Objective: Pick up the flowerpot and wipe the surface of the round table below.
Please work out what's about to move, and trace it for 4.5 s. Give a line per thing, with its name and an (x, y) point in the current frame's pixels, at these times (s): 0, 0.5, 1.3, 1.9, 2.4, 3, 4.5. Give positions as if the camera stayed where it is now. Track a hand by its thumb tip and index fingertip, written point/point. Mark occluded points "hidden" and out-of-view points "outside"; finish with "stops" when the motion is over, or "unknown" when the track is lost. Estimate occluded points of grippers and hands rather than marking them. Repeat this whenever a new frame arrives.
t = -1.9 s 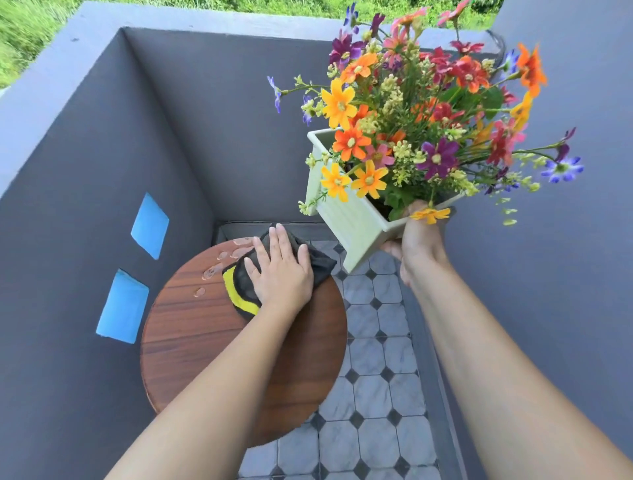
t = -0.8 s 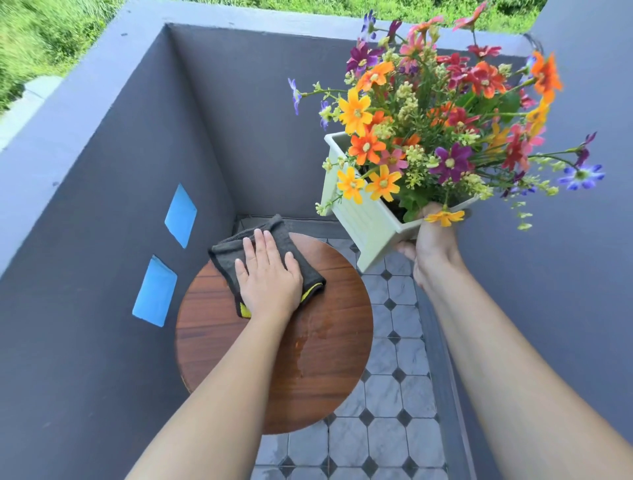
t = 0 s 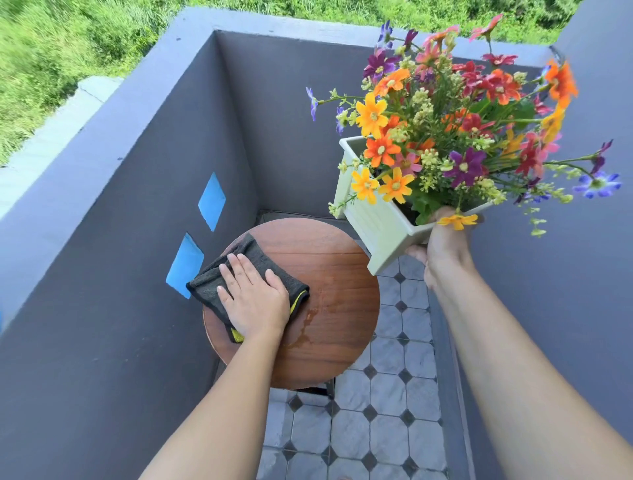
white flowerpot with colorful flowers: (422, 182) (431, 168) (419, 171) (440, 169) (452, 174) (452, 168) (448, 159)
dark gray and yellow rag: (247, 285) (248, 327) (287, 340) (366, 342) (311, 329) (293, 341) (242, 309)
left hand: (265, 274)/(235, 258) (267, 311)/(235, 299) (353, 371)/(307, 325) (380, 312)/(391, 297) (282, 338)/(276, 297) (313, 364)/(330, 334) (264, 306)/(281, 280)
right hand: (435, 215)/(451, 217) (445, 204)/(468, 205) (431, 203)/(447, 209) (447, 204)/(465, 210) (461, 210)/(472, 211) (462, 206)/(495, 213) (459, 195)/(492, 201)

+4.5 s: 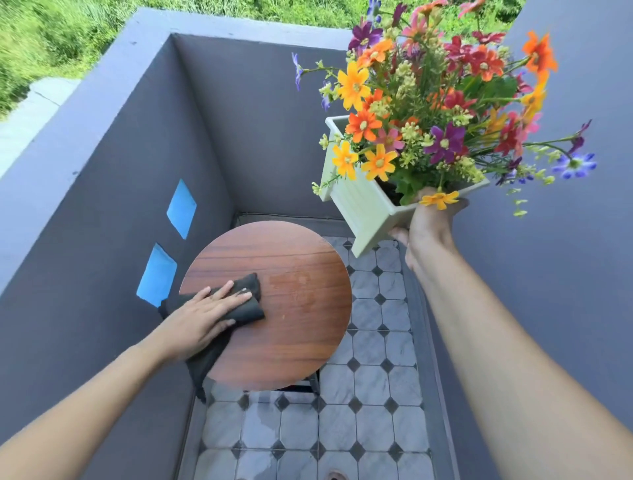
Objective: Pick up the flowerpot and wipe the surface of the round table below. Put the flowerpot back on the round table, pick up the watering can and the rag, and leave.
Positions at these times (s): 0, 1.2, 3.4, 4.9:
white flowerpot with colorful flowers: (407, 161) (394, 176) (274, 259) (278, 254)
dark gray and yellow rag: (213, 322) (291, 360) (195, 317) hidden
left hand: (235, 316)/(252, 289) (312, 380)/(335, 365) (188, 278)/(207, 254) unknown
right hand: (418, 196)/(450, 199) (406, 205)/(426, 208) (335, 262)/(326, 251) unknown

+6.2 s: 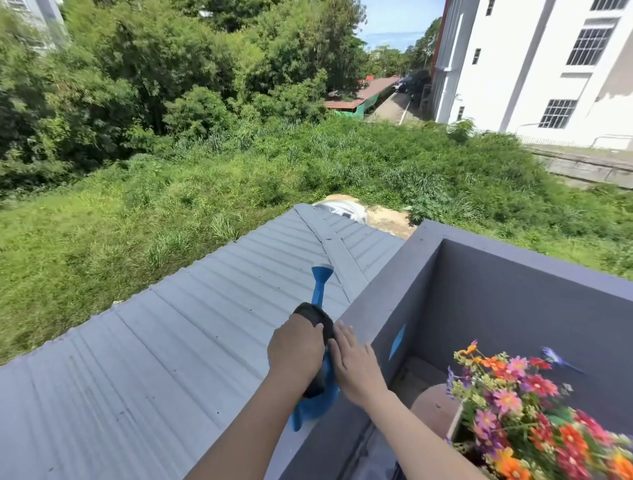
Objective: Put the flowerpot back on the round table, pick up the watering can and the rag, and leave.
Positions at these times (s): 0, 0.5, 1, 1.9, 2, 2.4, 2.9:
dark gray and yellow rag: (315, 341) (346, 333) outside outside outside outside outside
blue watering can: (316, 384) (346, 367) outside outside outside outside outside
left hand: (316, 318)/(296, 323) (357, 296)/(342, 309) outside outside outside outside outside
right hand: (330, 339)/(333, 320) (381, 331)/(378, 296) outside outside outside outside outside

